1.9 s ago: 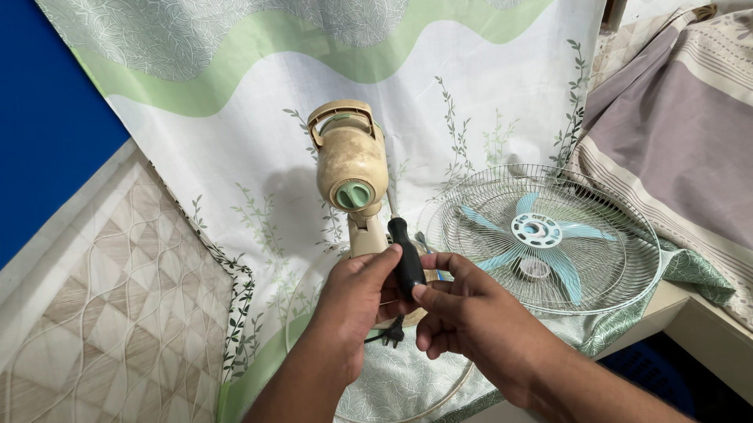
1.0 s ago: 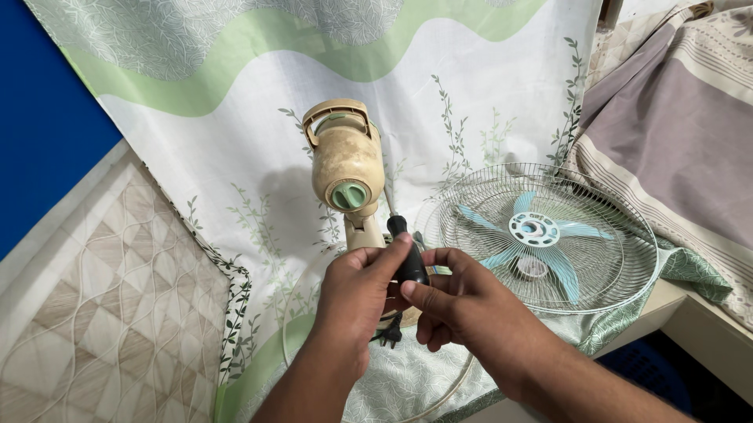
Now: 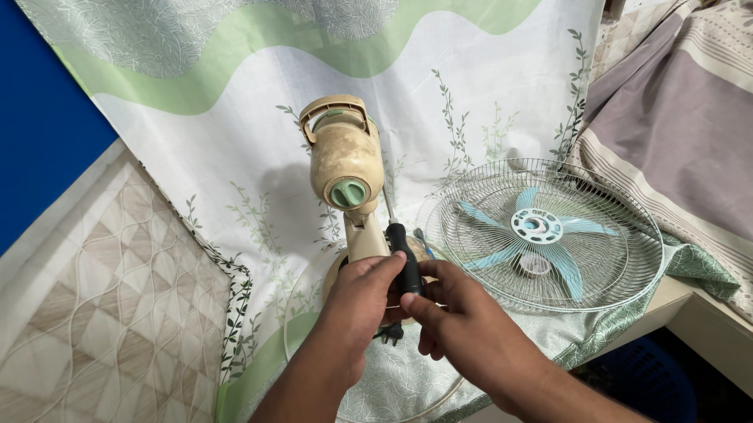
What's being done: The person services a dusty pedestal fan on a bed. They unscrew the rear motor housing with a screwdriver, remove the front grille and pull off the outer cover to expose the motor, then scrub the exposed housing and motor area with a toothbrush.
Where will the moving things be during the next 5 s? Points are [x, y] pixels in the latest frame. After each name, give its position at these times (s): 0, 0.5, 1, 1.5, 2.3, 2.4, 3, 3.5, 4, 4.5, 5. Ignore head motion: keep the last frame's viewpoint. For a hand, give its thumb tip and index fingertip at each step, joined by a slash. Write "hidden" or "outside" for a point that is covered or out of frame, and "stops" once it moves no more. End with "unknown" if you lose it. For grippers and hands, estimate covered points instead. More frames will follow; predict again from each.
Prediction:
left hand: [395, 254]/[415, 277] [394, 248]/[407, 277] [394, 240]/[398, 272] [396, 239]/[385, 233] [364, 161]/[355, 105] [364, 162]/[355, 107] [358, 153]/[345, 92] stops
right hand: [404, 293]/[409, 273] [410, 281]/[392, 287] [399, 265]/[391, 275] [402, 293]/[418, 277] [404, 279]/[396, 272] [405, 279]/[394, 274] [411, 257]/[407, 263] [406, 266]/[415, 270] [423, 260]/[405, 276] [438, 259]/[420, 275] [427, 251]/[410, 270]

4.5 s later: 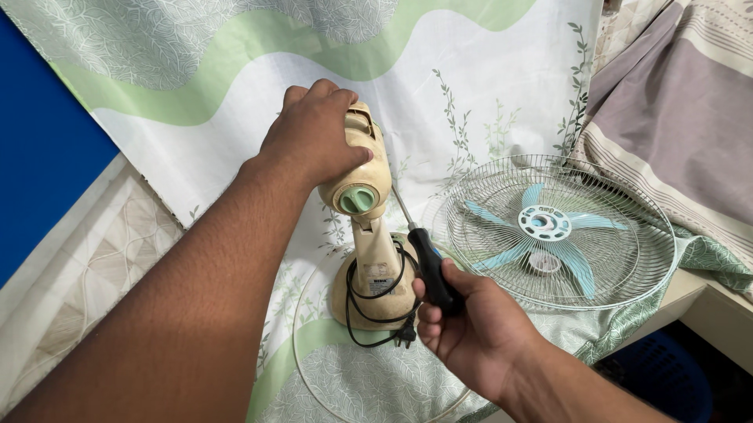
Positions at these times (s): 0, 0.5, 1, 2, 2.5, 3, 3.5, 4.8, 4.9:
black-handled screwdriver: [420, 241] [418, 238] [416, 239] [413, 230] [407, 238] [402, 238] [406, 228] stops
right hand: [452, 265]/[435, 281] [440, 257]/[425, 277] [446, 252]/[427, 276] [422, 238]/[423, 262] [434, 251]/[401, 267] [414, 241]/[406, 265] [406, 239]/[413, 256] [420, 240]/[396, 250] [418, 234]/[393, 243]

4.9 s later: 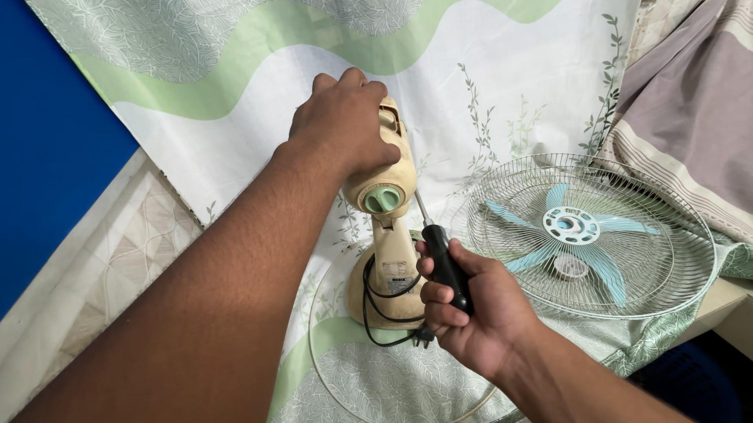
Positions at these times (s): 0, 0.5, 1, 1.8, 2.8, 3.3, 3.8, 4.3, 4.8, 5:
left hand: [389, 160]/[379, 98] [390, 162]/[376, 97] [390, 159]/[380, 99] [394, 162]/[378, 101] [393, 162]/[377, 96] [393, 162]/[377, 98] [391, 162]/[375, 100] [390, 161]/[374, 97] [399, 123]/[378, 91] [403, 112]/[375, 110]
right hand: [452, 240]/[425, 250] [444, 251]/[442, 266] [449, 240]/[432, 249] [460, 240]/[443, 253] [446, 232]/[425, 242] [439, 241]/[428, 259] [436, 237]/[416, 252] [435, 240]/[414, 250] [429, 253]/[423, 256] [430, 259]/[422, 268]

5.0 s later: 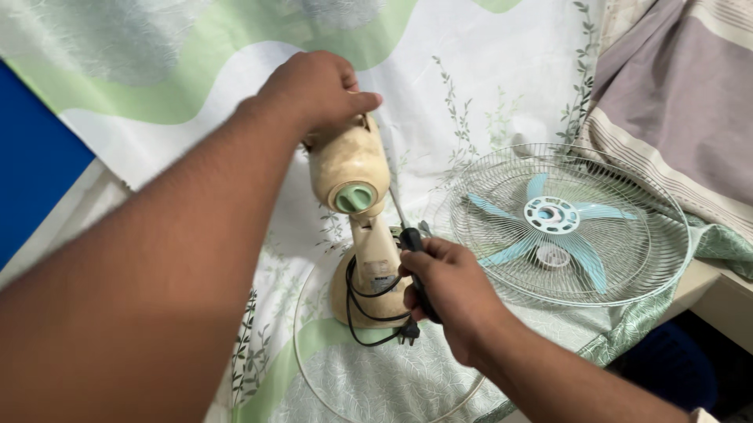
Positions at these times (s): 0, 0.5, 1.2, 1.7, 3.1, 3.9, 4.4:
black-handled screwdriver: [411, 237] [412, 231] [417, 237] [414, 231] [447, 241] [419, 299] [364, 367]
left hand: [372, 105]/[345, 105] [367, 100]/[356, 112] [369, 99]/[356, 110] [370, 101]/[355, 110] [417, 215]/[404, 195] [408, 283]/[391, 259] [351, 353]/[332, 326]
right hand: [406, 255]/[399, 264] [414, 243]/[410, 255] [418, 245]/[411, 259] [426, 234]/[406, 249] [465, 249]/[434, 268] [440, 315]/[422, 337] [379, 392]/[372, 411]

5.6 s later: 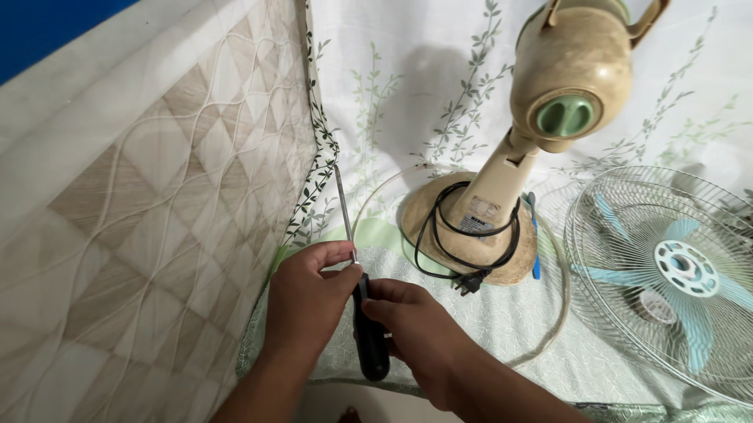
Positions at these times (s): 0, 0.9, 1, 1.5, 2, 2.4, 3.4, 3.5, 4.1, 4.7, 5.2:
black-handled screwdriver: [360, 282] [321, 254] stops
left hand: [357, 267]/[349, 246] [327, 252]/[318, 229] [327, 254]/[320, 233] [327, 257]/[322, 234] [322, 261]/[318, 235] [338, 255]/[331, 235] [449, 199]/[435, 189] [476, 197]/[457, 185] [550, 208]/[524, 189] [562, 202]/[512, 168] [556, 166]/[503, 132]
right hand: [365, 304]/[348, 298] [330, 264]/[315, 265] [330, 265]/[317, 266] [333, 262]/[320, 262] [340, 258]/[328, 255] [359, 256]/[347, 252] [454, 188]/[436, 186] [480, 188]/[458, 180] [555, 197]/[533, 194] [583, 188]/[563, 182] [561, 166]/[545, 151]

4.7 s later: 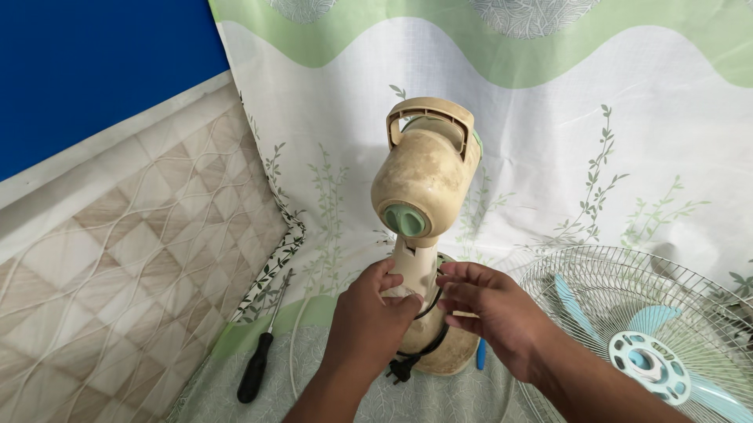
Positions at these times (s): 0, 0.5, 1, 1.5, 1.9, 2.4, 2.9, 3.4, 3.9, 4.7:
beige fan body with motor housing: [415, 239] [416, 238] [419, 242] [421, 243] [422, 243] [405, 234] [392, 227] [395, 241] stops
left hand: [417, 298]/[388, 261] [419, 261]/[385, 227] [428, 250]/[408, 239] [438, 239]/[408, 225] [436, 234]/[411, 224] [425, 231]/[405, 218] [396, 236]/[392, 225] [397, 248]/[395, 232] [400, 255]/[394, 247] [401, 255]/[399, 250]
right hand: [444, 284]/[437, 275] [434, 260]/[428, 244] [432, 244]/[420, 234] [432, 240]/[417, 223] [432, 243]/[427, 223] [427, 242]/[413, 228] [401, 241]/[390, 214] [401, 256]/[394, 235] [403, 256]/[401, 231] [404, 257]/[411, 228]

